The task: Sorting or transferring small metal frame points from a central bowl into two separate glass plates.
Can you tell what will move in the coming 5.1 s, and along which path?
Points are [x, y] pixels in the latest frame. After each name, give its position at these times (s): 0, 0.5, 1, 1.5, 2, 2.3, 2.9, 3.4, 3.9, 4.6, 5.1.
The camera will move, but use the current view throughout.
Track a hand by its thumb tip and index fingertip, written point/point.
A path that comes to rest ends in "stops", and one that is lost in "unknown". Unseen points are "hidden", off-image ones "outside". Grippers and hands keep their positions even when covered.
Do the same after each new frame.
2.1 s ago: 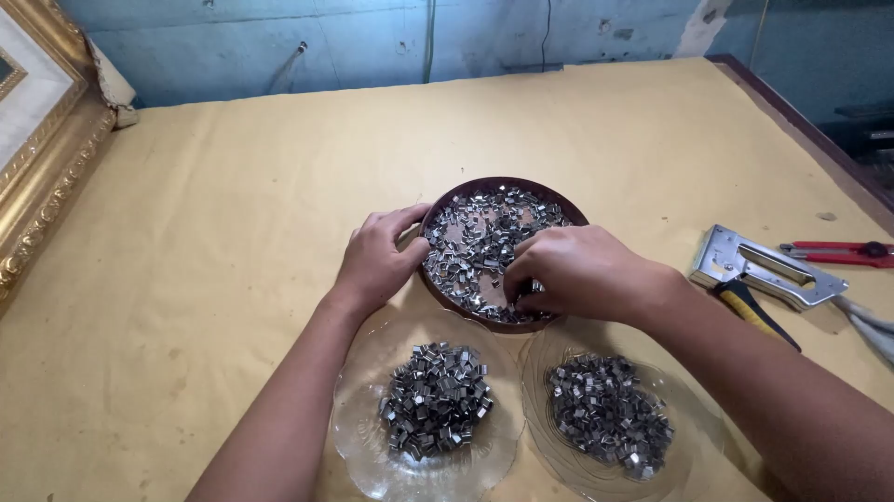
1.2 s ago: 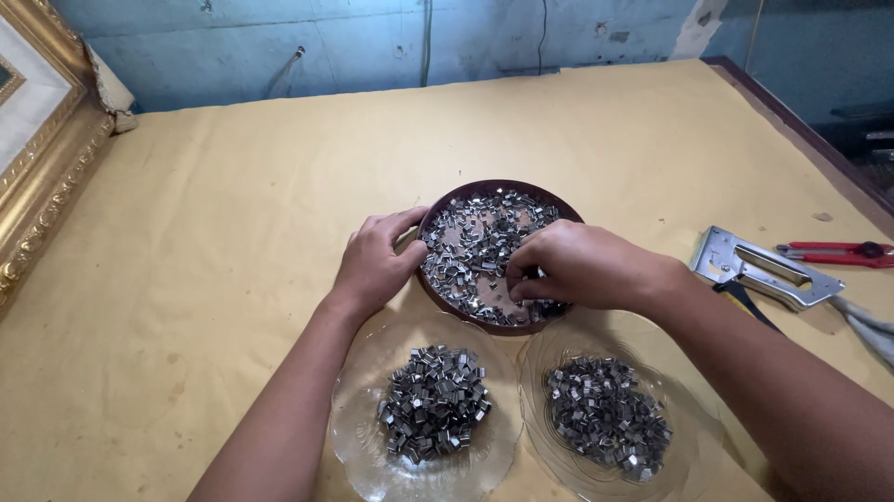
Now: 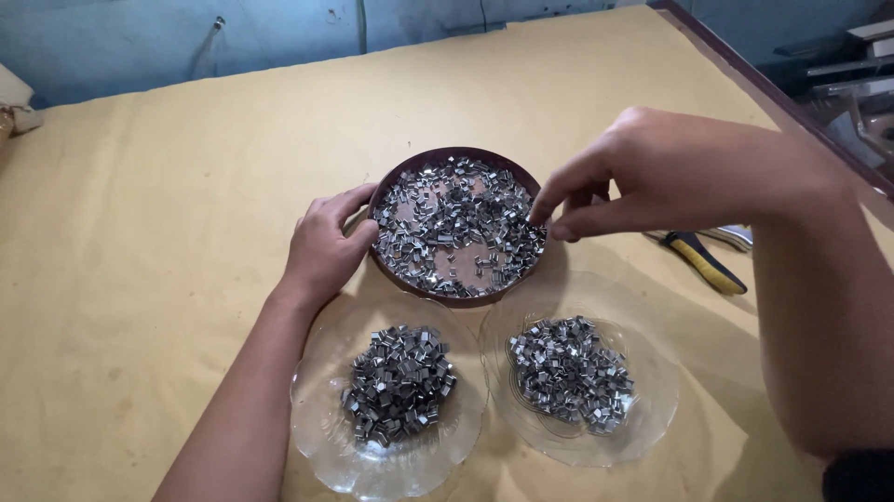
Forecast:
small metal frame point: hidden hidden hidden [452, 274] [558, 279] hidden hidden hidden hidden hidden hidden
small metal frame point: hidden hidden hidden hidden hidden hidden hidden hidden [476, 263] [500, 260] [509, 252]
right hand: [560, 234]/[537, 232] [479, 249]/[466, 244] [464, 261]/[463, 251] [462, 274]/[459, 265] [569, 284]/[540, 281] [515, 239]/[522, 230] [489, 255]/[486, 247] [476, 259]/[480, 258] [480, 267]/[485, 257] [505, 268]/[520, 261] [512, 254]/[545, 272]

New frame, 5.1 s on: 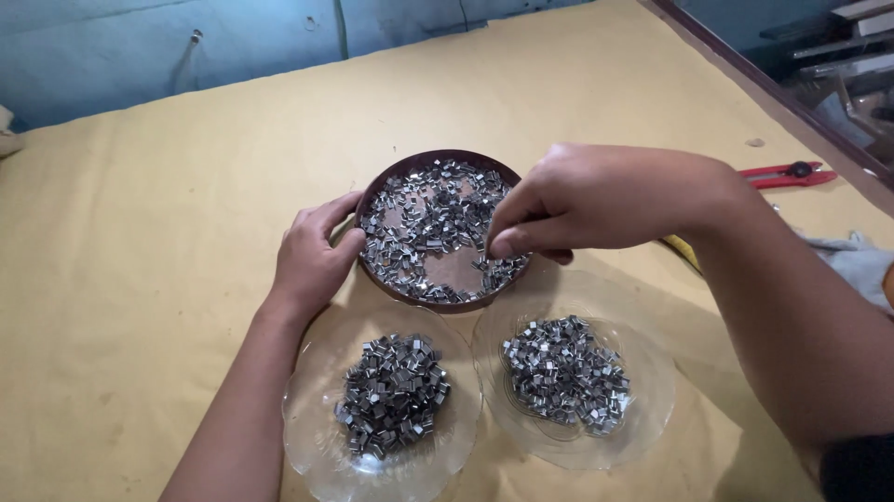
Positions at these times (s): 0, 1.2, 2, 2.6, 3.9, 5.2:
small metal frame point: hidden [463, 256] [498, 241] hidden hidden hidden
right hand: [493, 255]/[528, 271] [470, 255]/[467, 250] [510, 239]/[504, 252] [473, 207]/[428, 204] [480, 238]/[479, 231] [490, 260]/[481, 257]

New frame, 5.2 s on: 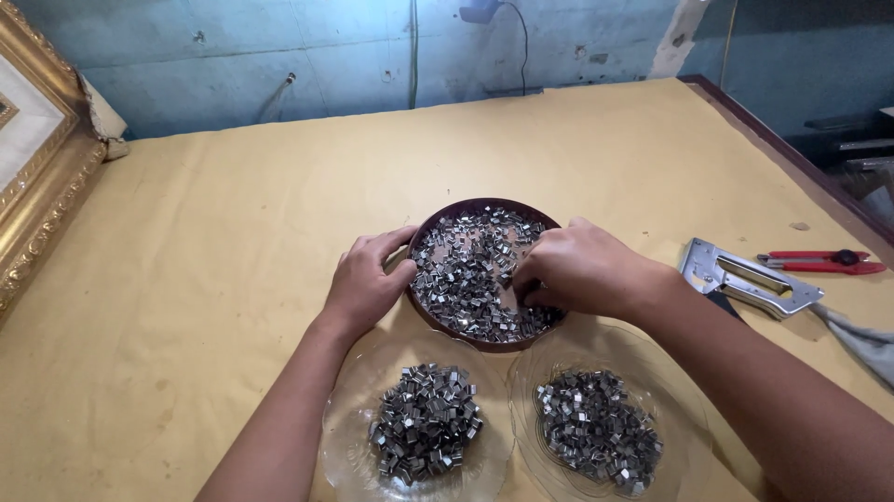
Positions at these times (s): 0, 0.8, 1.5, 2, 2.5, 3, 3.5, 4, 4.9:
right hand: [533, 304]/[524, 300] [511, 300]/[510, 298] [536, 288]/[530, 280] [528, 300]/[518, 298] [518, 316]/[520, 311] [533, 285]/[532, 280] [511, 306]/[509, 301] [522, 288]/[516, 284] [507, 306]/[506, 298]

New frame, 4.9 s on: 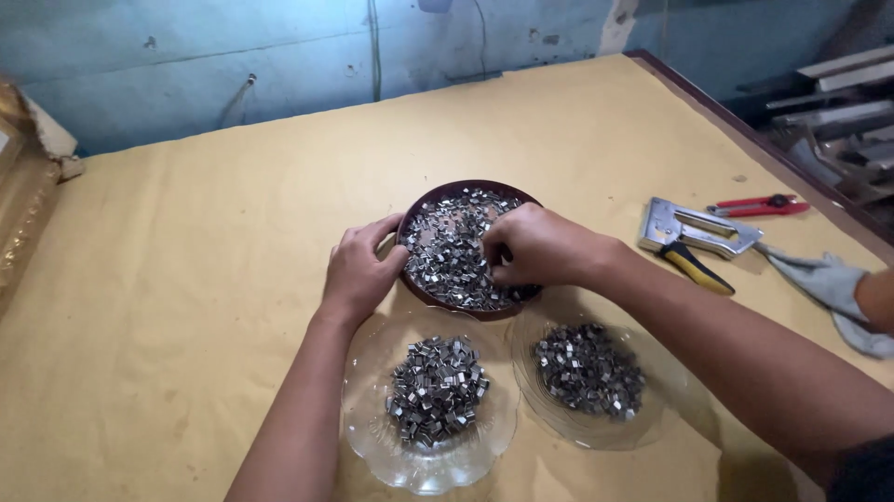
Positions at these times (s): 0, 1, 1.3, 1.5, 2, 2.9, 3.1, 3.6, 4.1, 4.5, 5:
small metal frame point: [492, 273] [512, 294] hidden hidden hidden hidden hidden hidden hidden hidden hidden
small metal frame point: hidden hidden hidden hidden hidden hidden hidden [450, 271] [555, 294] hidden hidden
right hand: [495, 276]/[492, 269] [528, 297]/[517, 302] [458, 263]/[439, 265] [485, 230]/[465, 228] [504, 276]/[491, 271] [462, 271]/[460, 269] [456, 280]/[456, 271] [458, 275]/[458, 269] [565, 299]/[551, 303] [533, 276]/[527, 272] [454, 268]/[456, 260]

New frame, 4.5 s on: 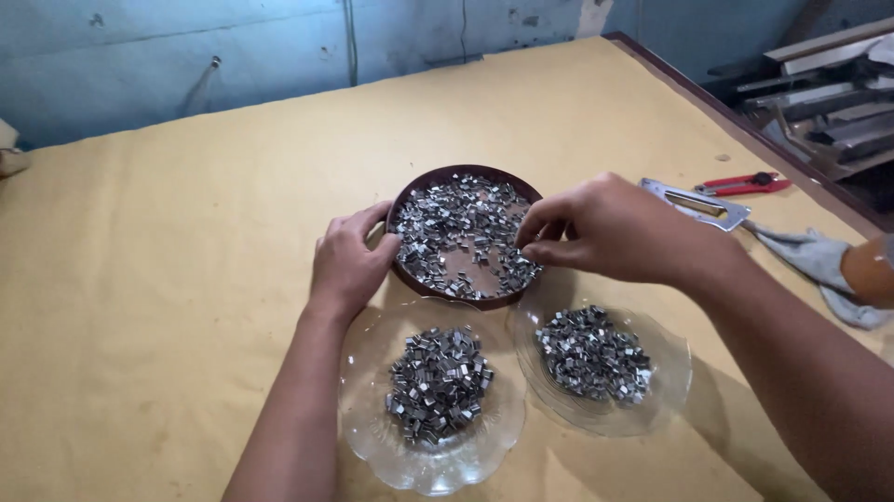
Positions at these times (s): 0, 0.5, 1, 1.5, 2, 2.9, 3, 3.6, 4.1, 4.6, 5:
small metal frame point: hidden hidden hidden hidden hidden hidden [454, 251] [573, 261] hidden hidden hidden
right hand: [534, 258]/[526, 255] [447, 255]/[447, 247] [451, 237]/[450, 239] [447, 243]/[442, 240] [435, 251]/[434, 249] [460, 241]/[454, 239] [460, 252]/[460, 247] [576, 271]/[556, 278] [526, 263]/[516, 274] [487, 235]/[477, 236] [476, 273]/[470, 267]

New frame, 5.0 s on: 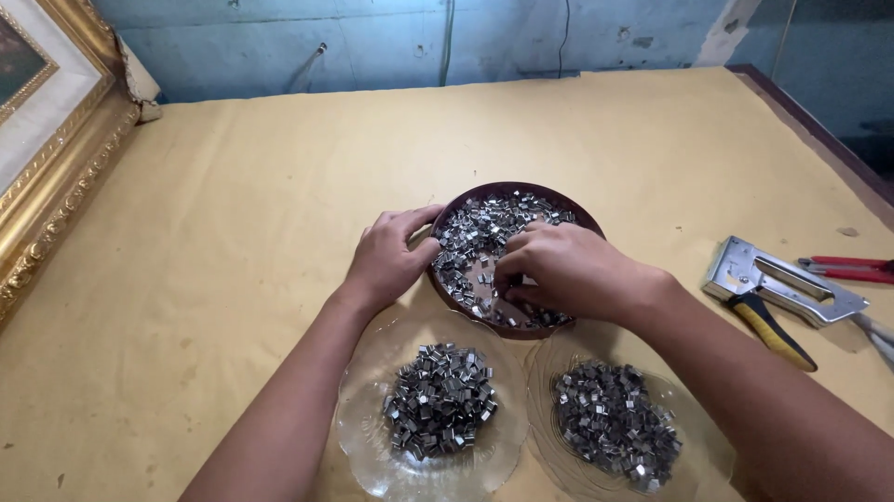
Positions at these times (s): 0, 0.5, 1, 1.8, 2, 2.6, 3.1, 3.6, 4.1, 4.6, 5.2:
small metal frame point: hidden hidden hidden hidden hidden hidden hidden hidden [508, 285] [531, 262] hidden
right hand: [512, 297]/[507, 290] [509, 303]/[500, 307] [514, 289]/[509, 292] [510, 287]/[498, 281] [515, 288]/[510, 272] [509, 273]/[505, 270] [511, 283]/[507, 279] [508, 272]/[511, 263] [515, 287]/[510, 282] [547, 270]/[547, 271] [572, 271]/[551, 270]

